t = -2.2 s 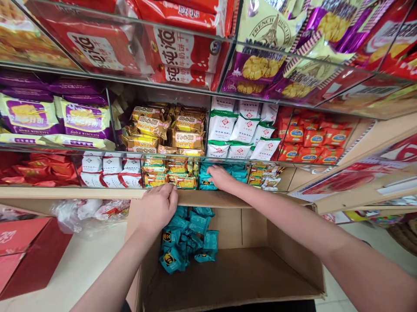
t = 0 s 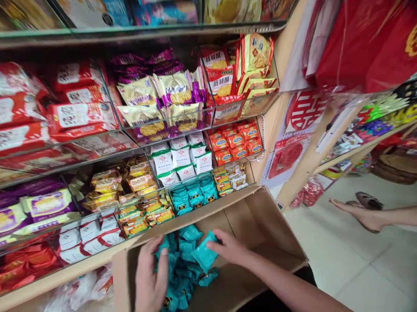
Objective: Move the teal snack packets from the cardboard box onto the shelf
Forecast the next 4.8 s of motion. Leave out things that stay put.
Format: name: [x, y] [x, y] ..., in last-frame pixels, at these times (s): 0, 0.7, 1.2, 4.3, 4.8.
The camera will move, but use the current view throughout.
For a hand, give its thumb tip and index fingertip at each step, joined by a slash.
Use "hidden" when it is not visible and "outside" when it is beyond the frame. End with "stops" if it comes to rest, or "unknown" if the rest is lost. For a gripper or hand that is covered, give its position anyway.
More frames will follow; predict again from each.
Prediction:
teal snack packet: [206, 251] [211, 258] [209, 263] hidden hidden
left hand: [166, 247]/[164, 235] [193, 251]/[205, 248] [197, 254]/[202, 231] [146, 236]/[150, 240] [141, 232]/[147, 226]
right hand: [208, 247]/[211, 249] [222, 235]/[227, 250] [224, 306]/[224, 275] unknown

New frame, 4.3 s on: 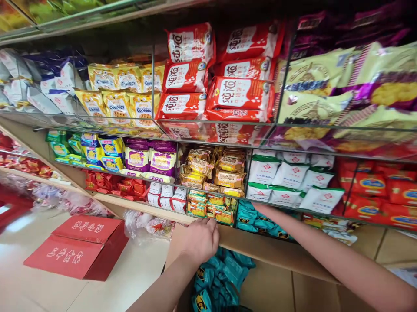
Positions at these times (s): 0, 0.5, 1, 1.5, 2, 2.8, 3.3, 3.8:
teal snack packet: [242, 259] [242, 259] [242, 259] [247, 253] outside outside outside outside
left hand: [216, 227]/[215, 231] [220, 227]/[225, 223] [211, 166]/[208, 155] [227, 211]/[233, 196] [284, 300]/[278, 296] [275, 283]/[273, 296] [298, 298]/[307, 303] outside/[292, 273]

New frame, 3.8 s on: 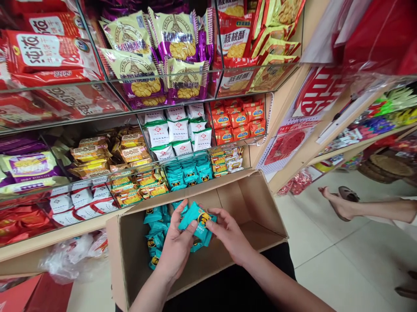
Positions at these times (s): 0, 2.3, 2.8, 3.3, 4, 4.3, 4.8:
teal snack packet: [167, 228] [167, 228] [167, 228] [167, 228] [180, 233] [190, 225] [201, 227]
left hand: [196, 220]/[188, 200] [136, 203]/[140, 208] [136, 203]/[139, 209] [135, 203]/[138, 208] [138, 202]/[138, 205] [172, 226]/[171, 216] [194, 217]/[196, 216]

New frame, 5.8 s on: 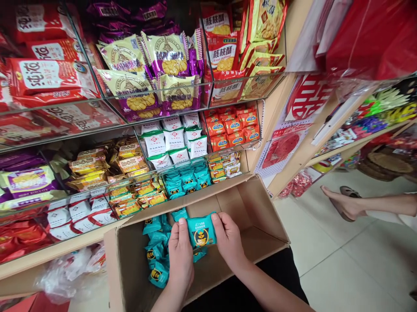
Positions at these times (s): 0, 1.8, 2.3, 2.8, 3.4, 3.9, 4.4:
teal snack packet: hidden [173, 234] [173, 234] [173, 234] [181, 238] [188, 242] [201, 238]
left hand: [185, 219]/[190, 223] [140, 209]/[142, 216] [138, 209]/[142, 214] [140, 209]/[142, 215] [144, 208]/[143, 216] [172, 220]/[172, 209] [186, 221]/[195, 218]

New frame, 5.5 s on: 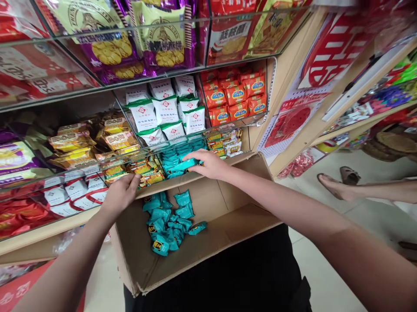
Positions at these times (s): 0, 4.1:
left hand: [143, 177]/[142, 184] [129, 204]/[131, 198]

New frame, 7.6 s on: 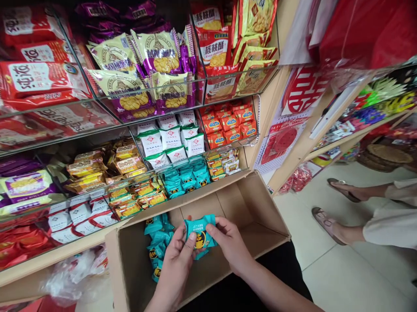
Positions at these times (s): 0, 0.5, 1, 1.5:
left hand: [197, 234]/[189, 216] [192, 228]/[194, 243] [196, 231]/[196, 248] [180, 225]/[181, 241]
right hand: [208, 226]/[206, 231] [213, 216]/[217, 231] [220, 217]/[222, 233] [200, 228]/[201, 226]

